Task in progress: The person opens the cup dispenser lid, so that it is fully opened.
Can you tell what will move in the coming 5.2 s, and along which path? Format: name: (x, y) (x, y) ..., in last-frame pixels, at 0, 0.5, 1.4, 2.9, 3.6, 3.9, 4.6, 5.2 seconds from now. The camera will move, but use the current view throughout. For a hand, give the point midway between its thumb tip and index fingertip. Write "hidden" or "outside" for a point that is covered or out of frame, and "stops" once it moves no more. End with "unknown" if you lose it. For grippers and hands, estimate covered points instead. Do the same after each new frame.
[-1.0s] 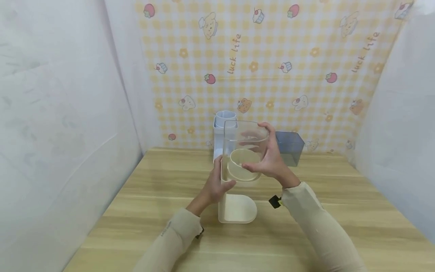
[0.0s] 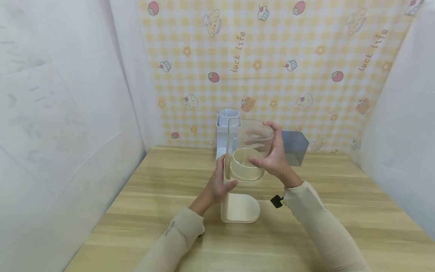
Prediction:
clear plastic dispenser lid: (248, 146) (248, 146) (249, 145) (252, 145) (250, 144) (252, 144) (264, 135) (290, 134)
right hand: (254, 139) (253, 138) (256, 137) (259, 141) (259, 138) (261, 133) (278, 126) (311, 125)

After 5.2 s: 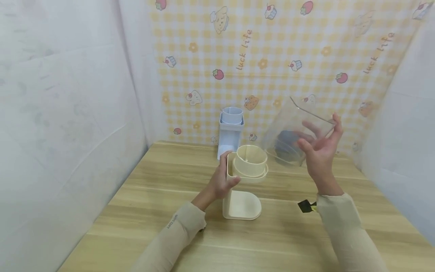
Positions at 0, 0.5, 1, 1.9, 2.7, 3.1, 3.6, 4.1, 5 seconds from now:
clear plastic dispenser lid: (295, 134) (306, 142) (300, 157) (297, 168) (297, 170) (297, 169) (297, 165) stops
right hand: (316, 126) (321, 138) (313, 156) (304, 165) (306, 166) (307, 165) (309, 160) (309, 160) (315, 159)

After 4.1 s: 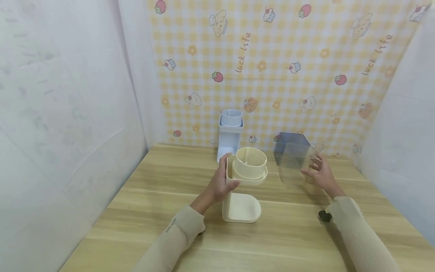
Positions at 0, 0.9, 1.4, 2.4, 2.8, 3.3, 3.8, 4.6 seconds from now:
cream cup dispenser body: (242, 184) (244, 184) (245, 183) (252, 181) (250, 178) (251, 175) (256, 172) (258, 164)
left hand: (233, 167) (234, 166) (236, 171) (237, 164) (235, 159) (247, 161) (254, 158) (256, 151)
right hand: (308, 162) (315, 160) (329, 157) (312, 168) (312, 170) (308, 172) (306, 174) (307, 177)

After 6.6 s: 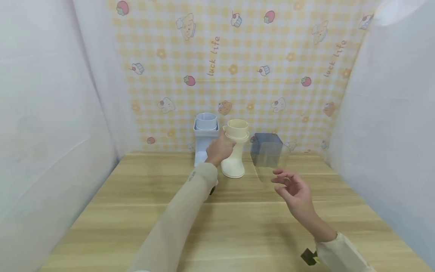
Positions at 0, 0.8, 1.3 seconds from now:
right hand: (275, 184) (271, 189) (263, 182)

